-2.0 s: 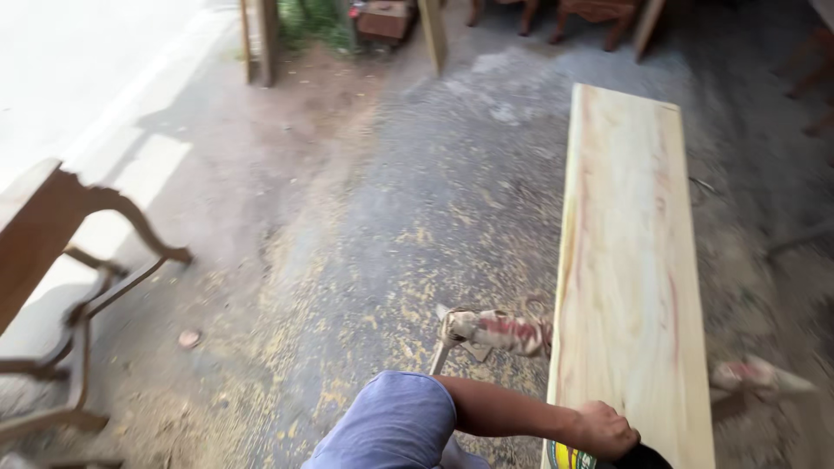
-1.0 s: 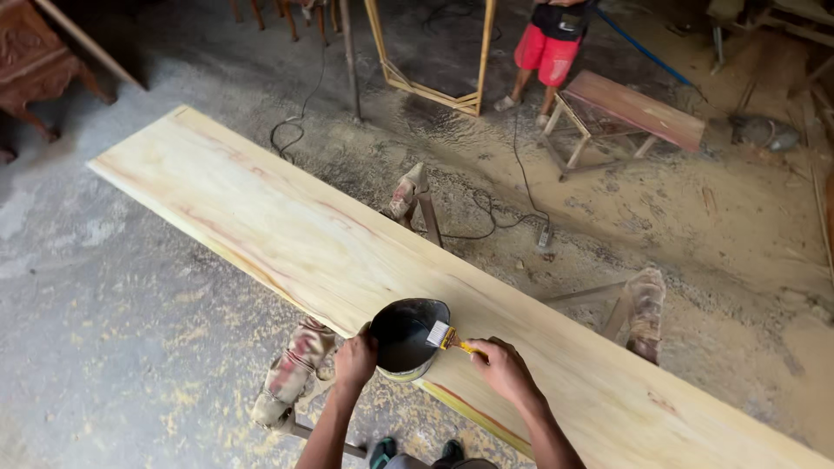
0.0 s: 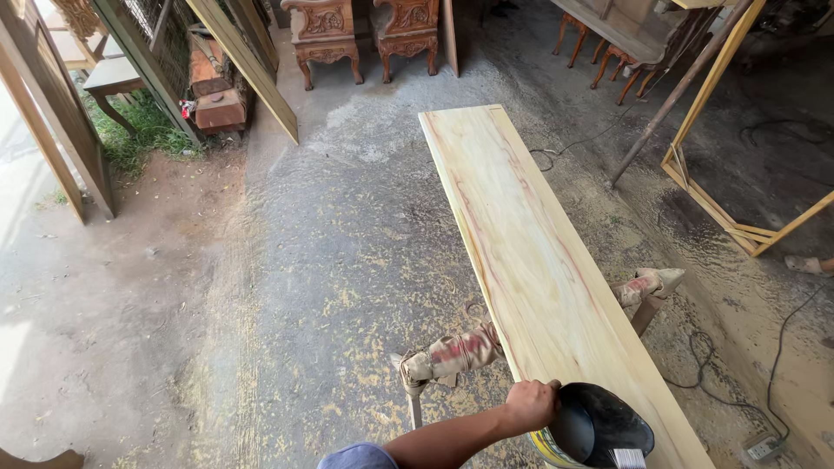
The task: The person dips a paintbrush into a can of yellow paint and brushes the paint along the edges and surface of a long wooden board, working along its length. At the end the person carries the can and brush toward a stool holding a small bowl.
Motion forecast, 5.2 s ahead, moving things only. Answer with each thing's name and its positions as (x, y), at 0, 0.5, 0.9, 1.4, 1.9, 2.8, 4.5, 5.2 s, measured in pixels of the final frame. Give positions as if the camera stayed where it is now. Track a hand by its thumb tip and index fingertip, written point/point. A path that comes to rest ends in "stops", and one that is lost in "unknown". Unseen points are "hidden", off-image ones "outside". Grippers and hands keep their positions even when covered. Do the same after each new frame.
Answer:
green and yellow paint can: (590, 429) (591, 425) (599, 425) (582, 428) (608, 451) outside outside outside
left hand: (560, 400)/(556, 390) (561, 398)/(554, 390) (574, 388)/(562, 383) (553, 408)/(548, 409) (590, 423)/(584, 417) outside outside outside

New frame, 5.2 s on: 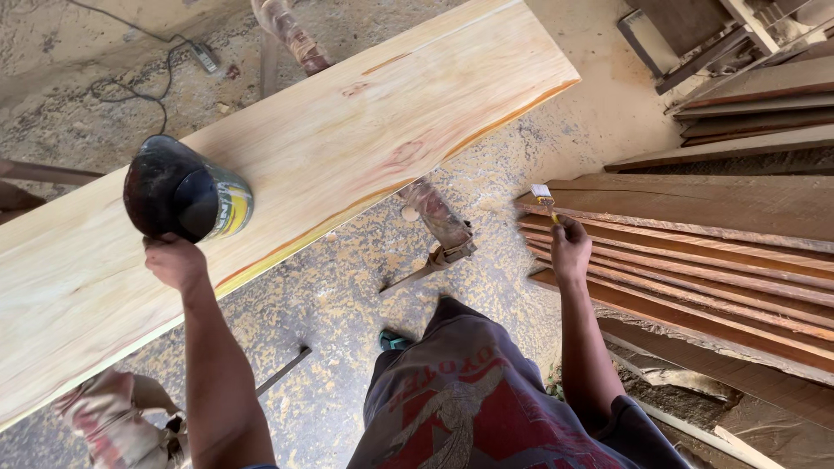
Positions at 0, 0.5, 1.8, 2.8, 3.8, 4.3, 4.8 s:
green and yellow paint can: (186, 193) (234, 167) (304, 159) (302, 167) (298, 170) (306, 151) (405, 74)
yellow-handled paintbrush: (547, 206) (591, 156) (433, 52) (436, 44) (468, 31) (471, 13) (475, 2)
left hand: (160, 226)/(157, 229) (201, 188)/(207, 192) (290, 181)/(298, 201) (285, 190)/(295, 207) (284, 190)/(287, 207) (290, 173)/(301, 190) (371, 82)/(364, 89)
right hand: (557, 227)/(556, 222) (601, 176)/(599, 171) (434, 61)/(431, 67) (432, 54)/(431, 61) (469, 37)/(467, 44) (479, 23)/(475, 25) (498, 2)/outside

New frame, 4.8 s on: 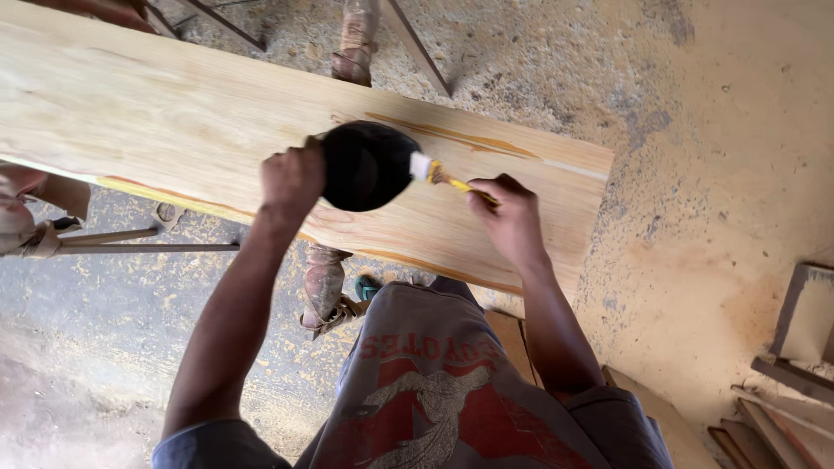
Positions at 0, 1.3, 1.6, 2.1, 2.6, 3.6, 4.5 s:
green and yellow paint can: (367, 165) (393, 176) (387, 175) (388, 176) (378, 174) (401, 173) (386, 183)
yellow-handled paintbrush: (443, 177) (461, 178) (561, 183) (561, 185) (547, 180) (600, 193) (633, 209)
left hand: (312, 151)/(307, 149) (366, 161)/(363, 155) (340, 160)/(339, 138) (341, 154)/(336, 143) (332, 155)/(326, 146) (363, 152)/(355, 145) (344, 177)/(338, 162)
right hand: (471, 197)/(471, 187) (487, 196)/(485, 195) (564, 198)/(565, 194) (568, 196)/(567, 191) (555, 186)/(556, 183) (607, 198)/(605, 198) (645, 205)/(642, 207)

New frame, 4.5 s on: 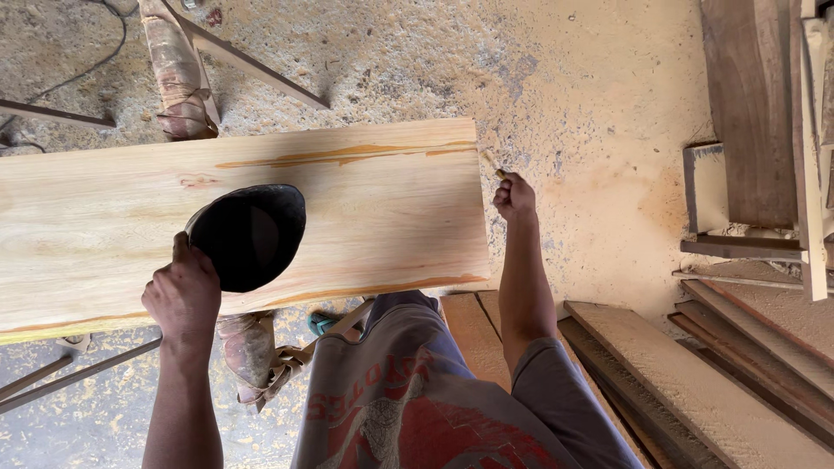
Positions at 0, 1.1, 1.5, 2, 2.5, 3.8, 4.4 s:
green and yellow paint can: (246, 237) (157, 409) outside outside outside outside outside
yellow-handled paintbrush: (496, 169) (434, 149) (263, 279) (62, 439) outside outside outside
left hand: (194, 250)/(183, 236) (132, 463)/(115, 456) outside outside outside outside outside
right hand: (505, 163)/(502, 165) (445, 175)/(445, 165) (289, 274)/(291, 271) (65, 421)/(72, 411) (19, 445)/(16, 432) outside outside

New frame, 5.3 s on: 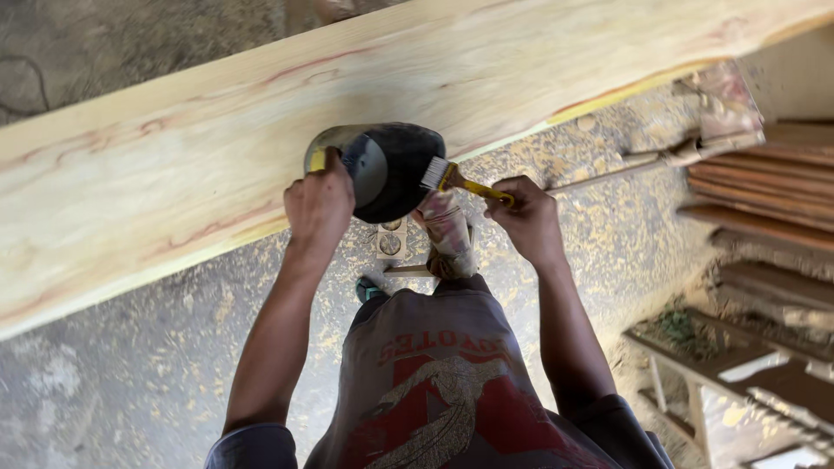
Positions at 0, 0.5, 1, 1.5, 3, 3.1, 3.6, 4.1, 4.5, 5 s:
green and yellow paint can: (375, 169) (380, 138) (335, 140) (338, 136) (316, 147) (317, 146) (322, 143) (334, 139) (343, 137) (352, 133)
yellow-handled paintbrush: (457, 181) (453, 150) (498, 166) (463, 180) (564, 134) (577, 130) (538, 151) (492, 170) (484, 169) (471, 176)
left hand: (339, 168)/(334, 157) (336, 133)/(329, 120) (286, 149)/(289, 153) (290, 150)/(294, 150) (262, 166)/(268, 175) (263, 163)/(268, 175) (271, 161)/(275, 171) (287, 153)/(288, 158) (299, 151)/(297, 149) (308, 149)/(303, 143)
right hand: (492, 203)/(495, 192) (475, 175)/(473, 161) (506, 184)/(507, 177) (474, 196)/(472, 190) (573, 144)/(565, 145) (580, 142)/(572, 143) (546, 160)/(541, 157) (501, 179)/(500, 174) (489, 183)/(490, 180) (476, 185)/(474, 183)

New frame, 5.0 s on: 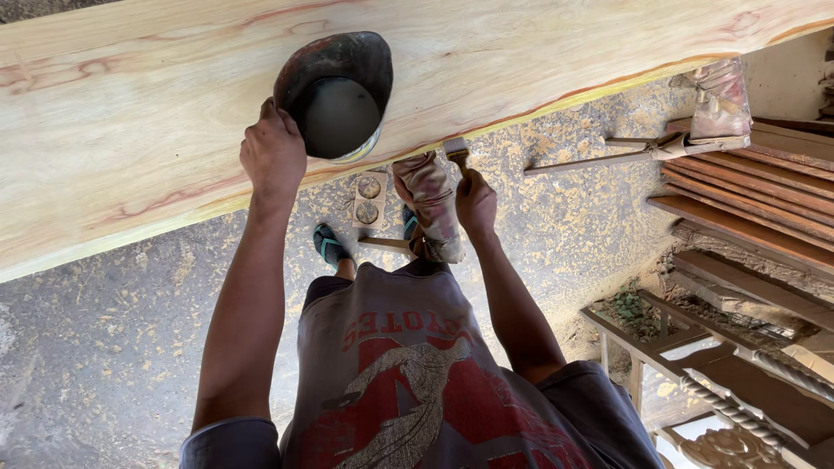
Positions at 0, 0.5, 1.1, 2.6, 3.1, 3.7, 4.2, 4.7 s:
green and yellow paint can: (334, 98) (342, 96) (342, 95) (86, 141) (94, 133) (95, 116) (87, 119) (103, 116)
yellow-handled paintbrush: (460, 158) (411, 181) (407, 194) (247, 237) (356, 187) (388, 253) (369, 264) (355, 256)
left hand: (282, 112)/(276, 104) (288, 110)/(281, 100) (295, 112)/(290, 105) (14, 168)/(20, 148) (13, 157)/(23, 145) (1, 130)/(14, 137) outside/(2, 127) (19, 125)/(33, 123)
right hand: (464, 169)/(462, 166) (411, 191)/(408, 183) (415, 210)/(414, 197) (259, 258)/(261, 245) (354, 202)/(356, 194) (387, 269)/(393, 262) (369, 284)/(375, 274) (361, 279)/(369, 266)

